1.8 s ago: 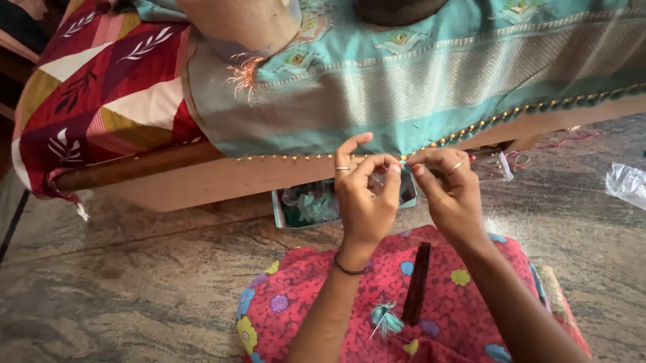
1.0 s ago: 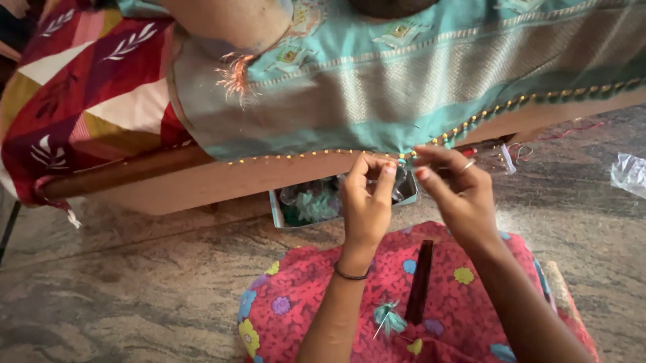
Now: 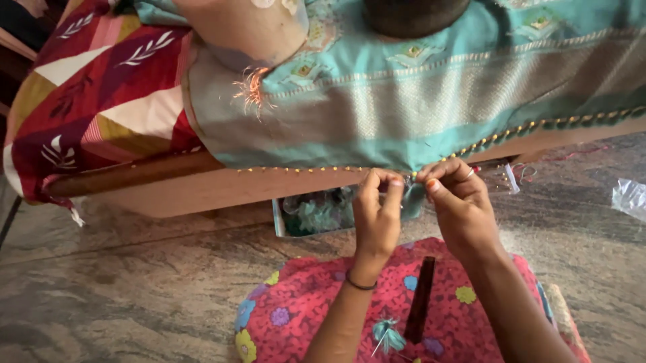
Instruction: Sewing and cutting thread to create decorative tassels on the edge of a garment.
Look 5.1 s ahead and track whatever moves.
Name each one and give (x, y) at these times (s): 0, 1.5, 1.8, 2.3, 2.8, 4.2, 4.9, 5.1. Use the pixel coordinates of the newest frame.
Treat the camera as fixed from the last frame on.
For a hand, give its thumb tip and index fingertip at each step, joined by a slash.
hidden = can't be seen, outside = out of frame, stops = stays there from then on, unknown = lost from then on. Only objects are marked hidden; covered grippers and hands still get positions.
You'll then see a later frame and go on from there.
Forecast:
teal saree with beaded edge: (409, 103) (421, 110) (418, 105) (424, 108) (409, 106) (422, 113) (425, 112) (428, 112)
black-handled scissors: hidden outside outside (503, 255) (464, 265) (520, 238) (481, 218) (482, 221)
short teal thread bundle: (412, 200) (415, 199) (405, 206) (415, 201) (398, 213) (413, 227) (407, 230) (407, 239)
left hand: (398, 176)/(399, 182) (406, 176)/(395, 179) (398, 191)/(392, 194) (406, 184)/(396, 188) (383, 186)/(387, 189) (406, 205)/(417, 209) (406, 208)/(418, 210) (405, 210)/(417, 211)
right hand: (430, 184)/(433, 177) outside outside (522, 298)/(533, 306) (492, 303)/(495, 314) (536, 285)/(564, 276) (506, 273)/(505, 222) (512, 278)/(507, 220)

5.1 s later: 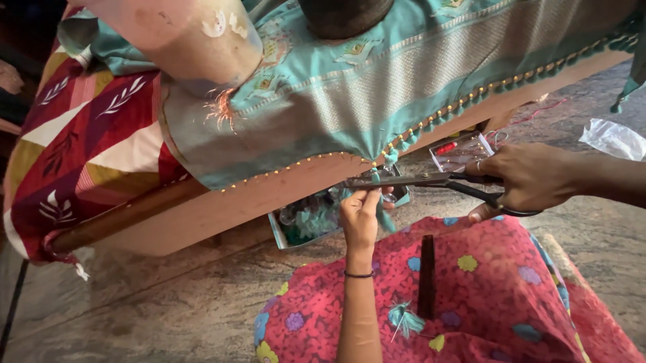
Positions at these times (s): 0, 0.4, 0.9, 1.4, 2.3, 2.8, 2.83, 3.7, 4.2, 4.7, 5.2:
teal saree with beaded edge: (368, 95) (369, 96) (345, 103) (345, 103) (345, 103) (345, 103) (345, 103) (355, 94) (352, 98) (352, 98) (340, 99)
black-handled scissors: (440, 180) (438, 184) (445, 181) outside hidden hidden hidden hidden hidden hidden hidden
short teal thread bundle: (384, 214) (383, 213) (387, 212) (368, 205) (339, 205) hidden hidden hidden hidden hidden hidden
long teal thread bundle with needle: hidden hidden hidden hidden (449, 256) (456, 248) (456, 248) (451, 252) (450, 254) (426, 244) (396, 221)
left hand: (376, 188)/(387, 186) (378, 188)/(387, 188) (378, 179)/(387, 177) (355, 186)/(369, 185) (334, 202)/(333, 205) (359, 172)/(355, 168) (362, 170)/(357, 163) (364, 162)/(365, 156) (354, 157)/(354, 153) (350, 158)/(353, 152) (360, 173)/(360, 171)
right hand: (473, 222)/(464, 176) (468, 228)/(477, 190) (469, 225)/(493, 194) outside (503, 279)/(493, 268) (509, 274)/(505, 270) (509, 275)/(504, 271) (506, 284)/(494, 281) (500, 289)/(489, 280) (451, 251)/(446, 242) (390, 198)/(383, 180)

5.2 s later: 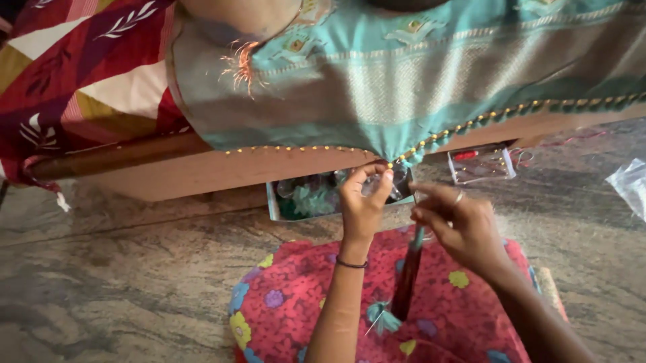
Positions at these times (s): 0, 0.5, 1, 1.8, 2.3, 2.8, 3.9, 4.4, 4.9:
teal saree with beaded edge: (399, 83) (381, 84) (381, 84) (381, 83) (377, 81) (376, 82) (375, 88) (380, 104) (377, 107)
long teal thread bundle with needle: (418, 238) (448, 262) (428, 238) (397, 199) (397, 204) (394, 201) (387, 215) (392, 212) (392, 206)
right hand: (418, 211)/(414, 188) (433, 231)/(428, 228) (400, 178)/(397, 174) (394, 175)/(392, 172) (394, 174)/(393, 170) (393, 176)/(392, 172) (395, 175)/(398, 163) (392, 173)/(391, 162) (390, 156)/(384, 154)

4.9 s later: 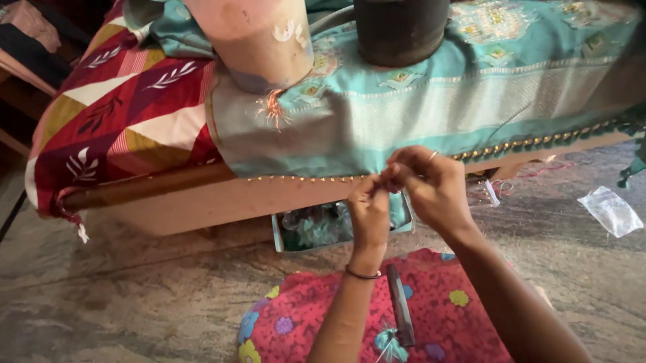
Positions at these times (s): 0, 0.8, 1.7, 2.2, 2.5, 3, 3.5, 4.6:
long teal thread bundle with needle: (398, 209) (397, 215) (407, 218) (404, 210) (395, 198) (400, 124) (428, 216) (397, 230)
left hand: (386, 181)/(398, 178) (383, 185)/(397, 186) (386, 178)/(395, 192) (386, 186)/(397, 192) (389, 187)/(400, 194) (391, 190)/(403, 195) (387, 201)/(379, 196) (379, 204)/(385, 196)
right hand: (394, 167)/(390, 166) (396, 163)/(394, 160) (391, 173)/(385, 164) (392, 150)/(384, 144) (400, 95)/(392, 97) (411, 22)/(409, 23) (507, 196)/(498, 222) (402, 214)/(394, 216)

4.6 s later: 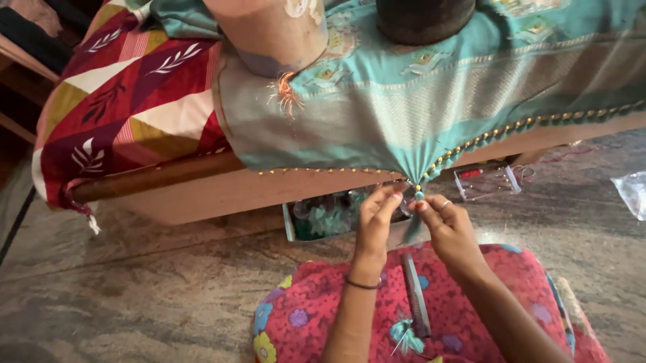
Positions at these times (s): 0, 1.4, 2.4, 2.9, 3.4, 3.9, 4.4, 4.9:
dark brown comb: (416, 295) (416, 295) (412, 275) (424, 242) (450, 174) (476, 202) (484, 225) (470, 300)
long teal thread bundle with needle: (415, 222) (418, 218) (406, 209) (418, 199) (416, 209) (408, 210) (420, 203) (416, 210)
left hand: (396, 195)/(402, 186) (411, 198)/(422, 199) (407, 178)/(419, 180) (408, 177)/(420, 179) (406, 178)/(418, 183) (414, 183)/(422, 181) (414, 184)/(426, 185) (415, 201)/(415, 197)
right hand: (420, 205)/(411, 207) (413, 185)/(403, 192) (406, 285)/(420, 272) (479, 192)/(469, 177) (460, 196)/(436, 182) (460, 192)/(448, 185) (465, 222)/(455, 221) (409, 189)/(401, 194)

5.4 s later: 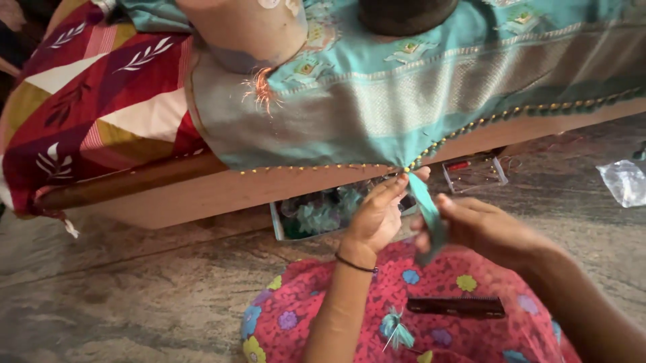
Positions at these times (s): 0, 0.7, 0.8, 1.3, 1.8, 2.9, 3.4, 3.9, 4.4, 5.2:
long teal thread bundle with needle: (429, 214) (444, 165) (438, 167) (426, 187) (408, 203) (402, 198) (402, 200) (406, 184) (412, 207) (397, 213)
left hand: (402, 179)/(421, 177) (408, 197)/(418, 196) (406, 197)/(417, 197) (397, 195)/(409, 192) (403, 192)/(414, 191) (411, 195)/(404, 188) (391, 181)/(395, 179) (403, 186)/(396, 187) (386, 174)/(400, 173) (393, 192)/(398, 180)
right hand: (443, 198)/(416, 224) (487, 150)/(484, 174) (478, 145)/(475, 169) (456, 192)/(457, 220) (429, 232)/(419, 218) (403, 180)/(392, 179) (403, 193)/(390, 195) (404, 191)/(392, 190) (431, 210)/(411, 219) (393, 178)/(382, 182)

